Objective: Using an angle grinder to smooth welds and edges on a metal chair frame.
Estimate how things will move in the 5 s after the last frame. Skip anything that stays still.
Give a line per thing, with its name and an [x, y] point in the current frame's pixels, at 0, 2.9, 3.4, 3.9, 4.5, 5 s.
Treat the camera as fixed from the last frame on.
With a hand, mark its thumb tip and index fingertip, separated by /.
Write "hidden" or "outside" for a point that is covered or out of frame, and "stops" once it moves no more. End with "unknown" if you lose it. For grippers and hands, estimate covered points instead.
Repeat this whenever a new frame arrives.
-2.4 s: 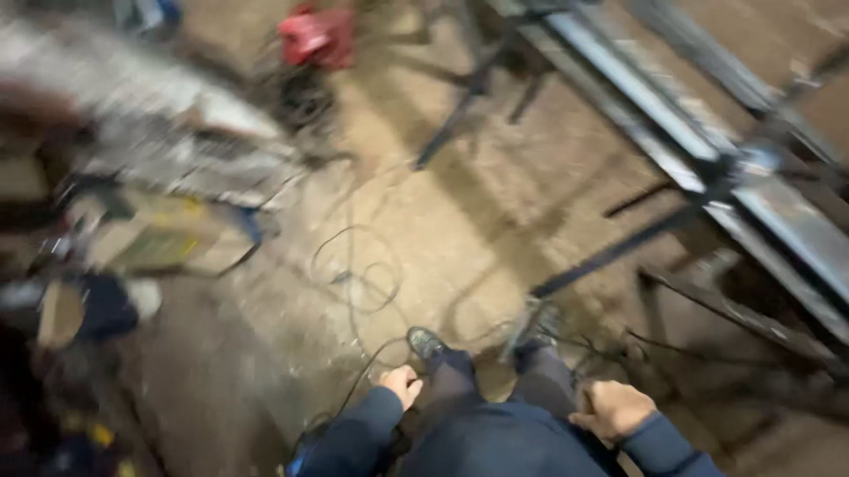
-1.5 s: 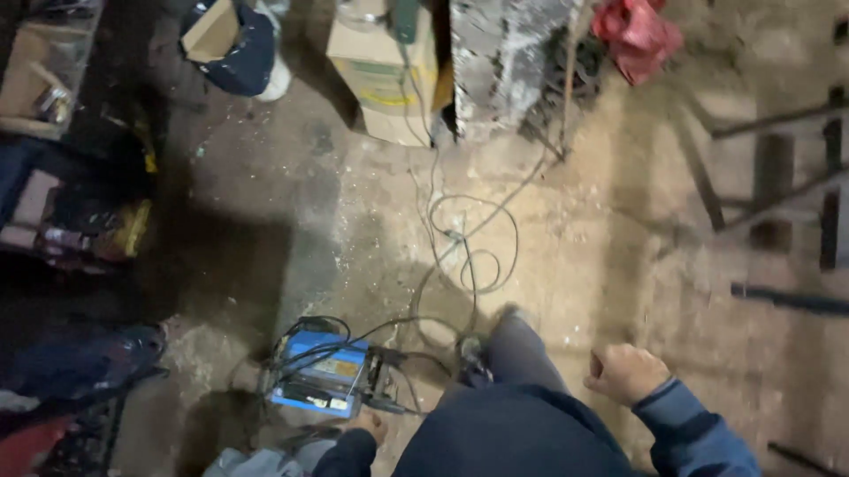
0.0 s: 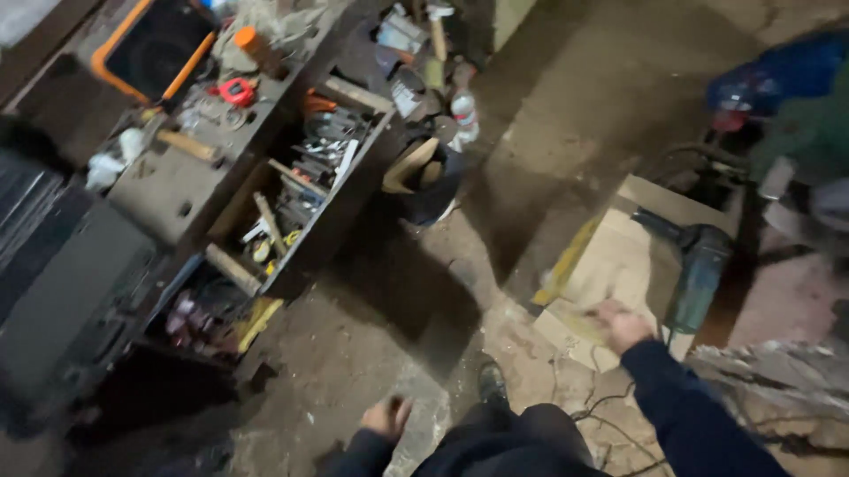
green angle grinder with black side handle: [699, 269] [699, 269] [699, 269] [688, 294] outside hidden

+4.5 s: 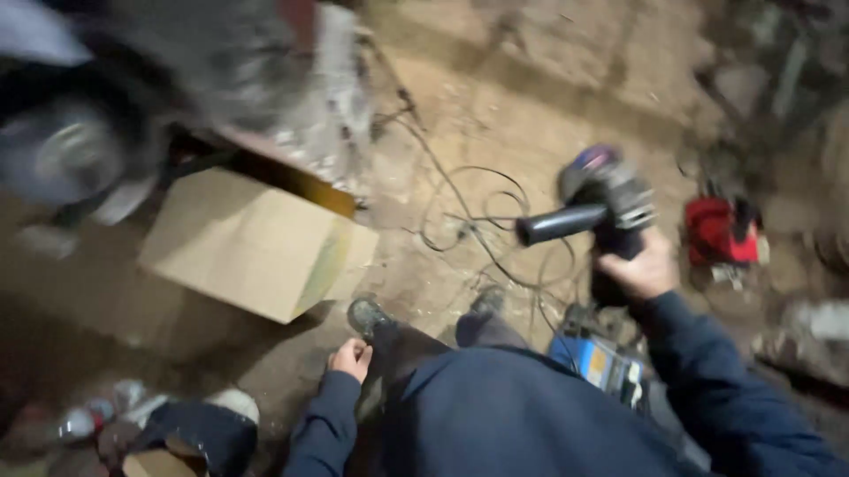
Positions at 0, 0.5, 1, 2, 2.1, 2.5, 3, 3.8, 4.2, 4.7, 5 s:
green angle grinder with black side handle: [616, 223] outside outside outside outside outside outside outside outside outside outside
left hand: [369, 351]/[363, 349] [501, 243]/[494, 238] [729, 42]/[732, 29] outside outside outside outside outside outside outside outside
right hand: [599, 258]/[612, 225] outside [777, 73]/[840, 36] outside outside outside outside outside outside outside outside

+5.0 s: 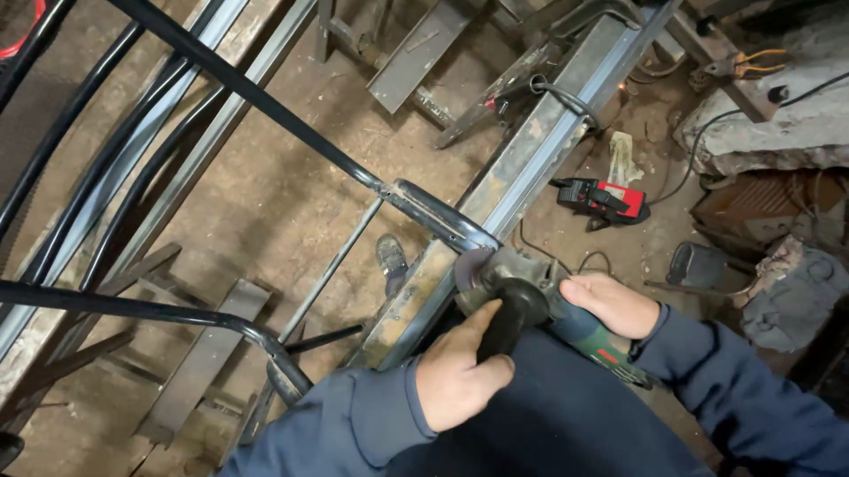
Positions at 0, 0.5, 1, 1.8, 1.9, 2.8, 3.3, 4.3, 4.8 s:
left hand: [506, 365]/[495, 300] [504, 357]/[496, 296] [506, 353]/[502, 298] [502, 366]/[500, 304] [501, 365]/[500, 304] [501, 377]/[496, 314] [522, 361]/[515, 303] [499, 359]/[499, 302] [504, 367]/[500, 306]
right hand: [563, 289]/[559, 316] [563, 284]/[546, 307] [566, 290]/[551, 311] [562, 301]/[542, 299] [561, 301]/[543, 307] [562, 312]/[559, 333] [559, 309]/[537, 327] [560, 288]/[543, 306] [562, 300]/[558, 317]

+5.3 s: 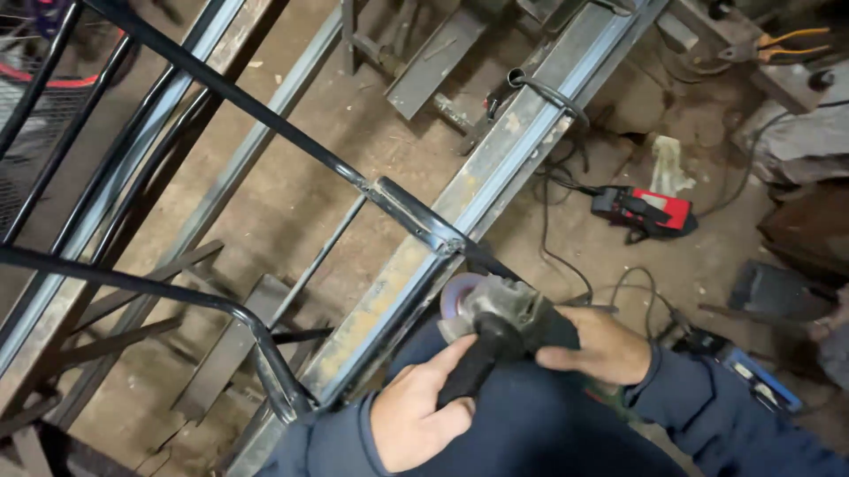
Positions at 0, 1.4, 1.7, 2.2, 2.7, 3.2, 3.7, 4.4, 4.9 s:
green angle grinder with black side handle: [520, 322] [489, 300] [487, 298] [485, 295] [485, 295] [469, 327] [476, 304] [468, 343] [468, 396]
left hand: [469, 409]/[475, 336] [473, 386]/[466, 322] [468, 385]/[461, 323] [462, 385]/[455, 324] [450, 380]/[444, 327] [442, 426]/[434, 379] [453, 399]/[459, 351] [438, 442]/[435, 408] outside/[418, 475]
right hand: [541, 349]/[530, 329] [478, 346]/[476, 299] [476, 345]/[472, 302] [478, 346]/[476, 297] [483, 344]/[482, 291] [480, 375]/[473, 321] [463, 354]/[470, 296] [469, 389]/[469, 337] [479, 445]/[479, 389]

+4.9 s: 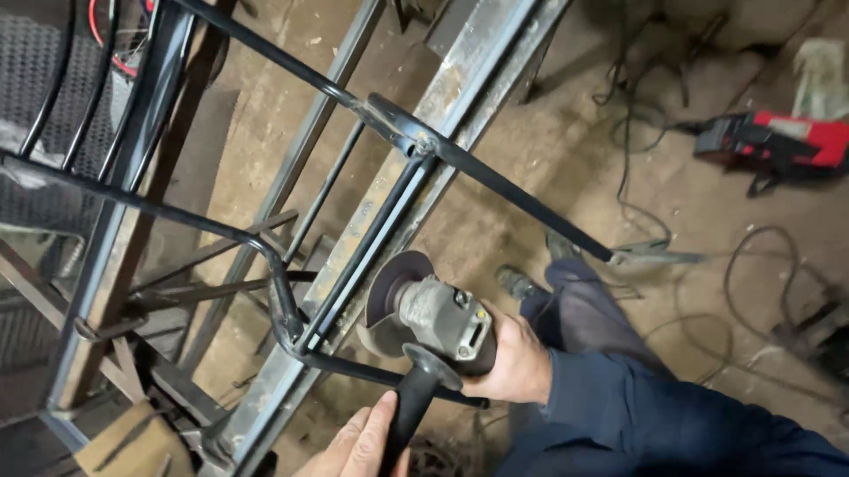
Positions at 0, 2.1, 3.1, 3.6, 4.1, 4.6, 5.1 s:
green angle grinder with black side handle: [446, 323] outside outside outside outside outside hidden
right hand: [446, 375]/[450, 312] outside outside outside outside outside outside

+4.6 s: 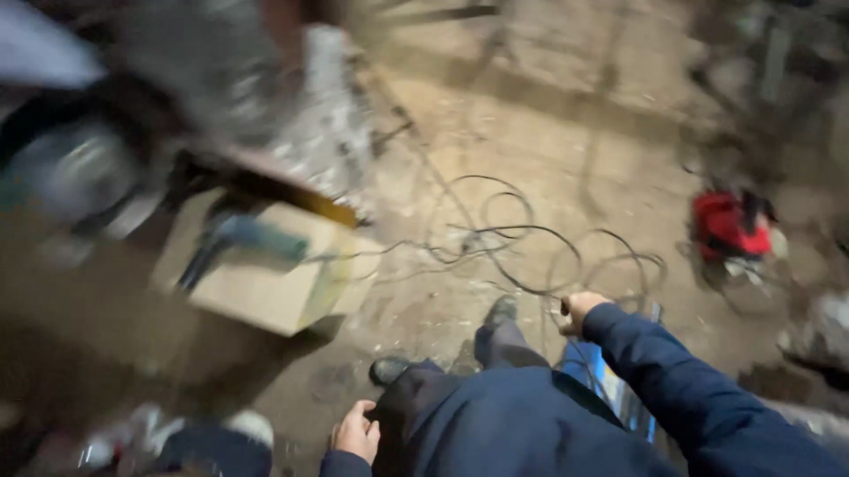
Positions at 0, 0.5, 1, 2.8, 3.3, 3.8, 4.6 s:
metal welding ground clamp: hidden [765, 60] [765, 60] [753, 113] outside outside hidden
left hand: [374, 426]/[368, 410] [461, 305]/[457, 282] [499, 172]/[491, 159] unknown
right hand: [562, 333]/[565, 316] [635, 376]/[638, 363] [654, 270]/[662, 266] [752, 117]/[762, 113] outside outside outside

